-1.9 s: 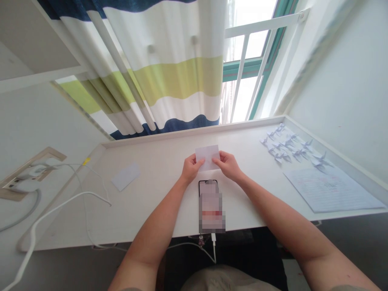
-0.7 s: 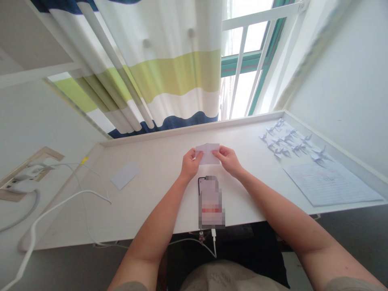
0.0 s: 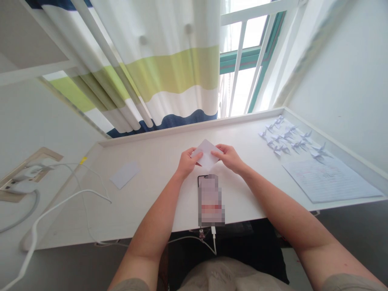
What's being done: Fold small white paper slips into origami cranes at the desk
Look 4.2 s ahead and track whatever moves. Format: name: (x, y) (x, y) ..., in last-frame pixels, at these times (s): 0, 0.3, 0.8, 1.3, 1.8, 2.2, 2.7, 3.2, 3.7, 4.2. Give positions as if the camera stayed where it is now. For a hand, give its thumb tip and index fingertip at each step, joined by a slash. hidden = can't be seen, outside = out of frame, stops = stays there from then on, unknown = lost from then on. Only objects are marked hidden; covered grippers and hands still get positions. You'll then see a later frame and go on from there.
small white paper slip: (207, 154) (208, 154) (208, 159) (206, 154) (211, 155) (212, 155) (213, 158) (214, 158) stops
left hand: (206, 153)/(203, 153) (206, 153)/(203, 154) (197, 158)/(204, 158) (205, 153)/(202, 151) (212, 160)/(210, 159) (210, 156)/(208, 161) (213, 160)/(210, 161) (214, 157)/(212, 163) (214, 156)/(213, 162) (213, 154)/(210, 164)
right hand: (209, 151)/(210, 153) (211, 151)/(213, 151) (216, 145)/(214, 151) (208, 156)/(209, 156) (212, 149)/(210, 153) (211, 151)/(211, 153) (214, 146)/(213, 151) (217, 142)/(214, 147) (216, 144)/(213, 151) (223, 137)/(218, 146)

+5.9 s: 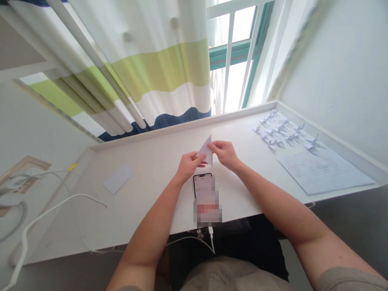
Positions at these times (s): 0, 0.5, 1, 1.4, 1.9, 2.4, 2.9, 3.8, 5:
left hand: (208, 153)/(206, 156) (204, 150)/(206, 157) (203, 150)/(206, 156) (205, 152)/(208, 159) (209, 153)/(209, 157) (212, 157)/(212, 154) (210, 155)/(207, 151) (208, 153)/(209, 154) (215, 158)/(213, 161)
right hand: (207, 143)/(206, 150) (206, 145)/(206, 153) (206, 145)/(208, 154) (209, 141)/(210, 153) (213, 137)/(210, 149) (212, 138)/(211, 150) (203, 149)/(207, 155) stops

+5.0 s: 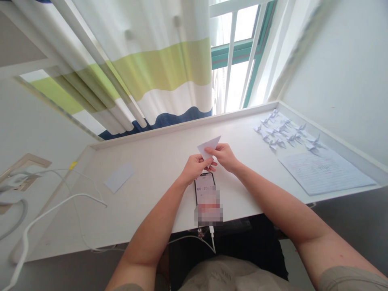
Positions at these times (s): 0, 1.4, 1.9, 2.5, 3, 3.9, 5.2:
left hand: (217, 157)/(214, 160) (212, 156)/(210, 161) (213, 154)/(209, 161) (202, 148)/(201, 153) (200, 147)/(202, 153) (205, 151)/(207, 158) (200, 151)/(197, 152)
right hand: (204, 149)/(208, 157) (229, 126)/(223, 136) (209, 141)/(213, 152) (203, 150)/(208, 159) (207, 146)/(210, 155) (214, 138)/(214, 146) (209, 142)/(209, 148)

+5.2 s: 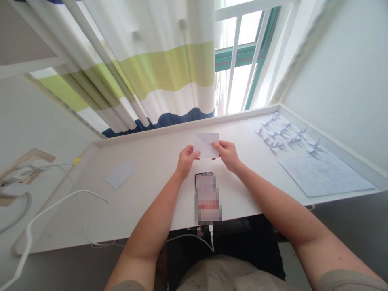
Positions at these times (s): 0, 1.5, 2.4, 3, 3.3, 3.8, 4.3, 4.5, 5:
small white paper slip: (207, 145) (205, 158) (210, 158) (211, 158) (212, 159) (212, 158) (212, 156) (211, 156) (206, 160)
left hand: (201, 151)/(199, 152) (205, 155)/(200, 143) (211, 160)/(206, 160) (210, 161)/(208, 165) (211, 162)/(209, 165) (212, 161)/(210, 165) (212, 158)/(211, 163) (211, 158)/(210, 161) (202, 147)/(202, 151)
right hand: (211, 142)/(210, 148) (206, 153)/(207, 156) (208, 148)/(208, 156) (209, 146)/(210, 151) (209, 146)/(211, 150) (211, 144)/(211, 147) (213, 141)/(211, 149) (209, 145)/(211, 153) (202, 152)/(203, 158)

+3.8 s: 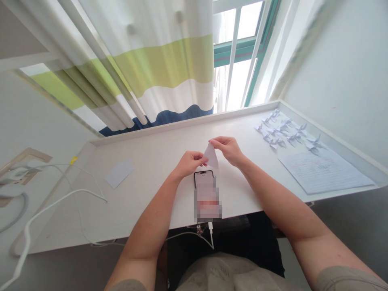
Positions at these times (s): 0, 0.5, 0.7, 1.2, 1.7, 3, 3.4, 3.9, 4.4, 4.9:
small white paper slip: (211, 156) (211, 154) (210, 153) (205, 158) (205, 158) (193, 150) (197, 140) (199, 143) (205, 147) (197, 143)
left hand: (210, 159)/(209, 162) (210, 156)/(209, 161) (210, 156)/(209, 159) (201, 145)/(201, 149) (204, 146)/(203, 150) (189, 137)/(191, 144) (192, 138)/(200, 146) (202, 145)/(201, 152) (206, 149)/(205, 156) (196, 143)/(196, 150)
right hand: (210, 141)/(210, 145) (211, 138)/(210, 147) (208, 142)/(209, 150) (201, 150)/(202, 156) (201, 149)/(203, 155) (202, 149)/(207, 158) (206, 144)/(209, 151) stops

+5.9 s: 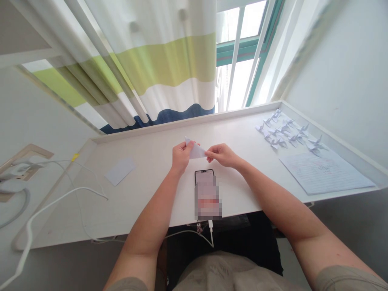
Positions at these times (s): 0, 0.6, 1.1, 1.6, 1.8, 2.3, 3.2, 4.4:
small white paper slip: (195, 150) (195, 150) (191, 147) (192, 148) (193, 148) (194, 150) (198, 143) (207, 155)
left hand: (196, 139)/(195, 144) (203, 147)/(199, 146) (198, 143)/(195, 144) (199, 144)/(195, 145) (200, 144)/(196, 146) (202, 145)/(198, 146) (200, 143)/(191, 137) (208, 150)/(208, 152)
right hand: (203, 154)/(207, 160) (203, 154)/(207, 161) (204, 150)/(206, 156) (204, 148)/(206, 158) (204, 147)/(205, 156) (203, 149)/(208, 160) (210, 139)/(209, 141) (207, 144)/(207, 147)

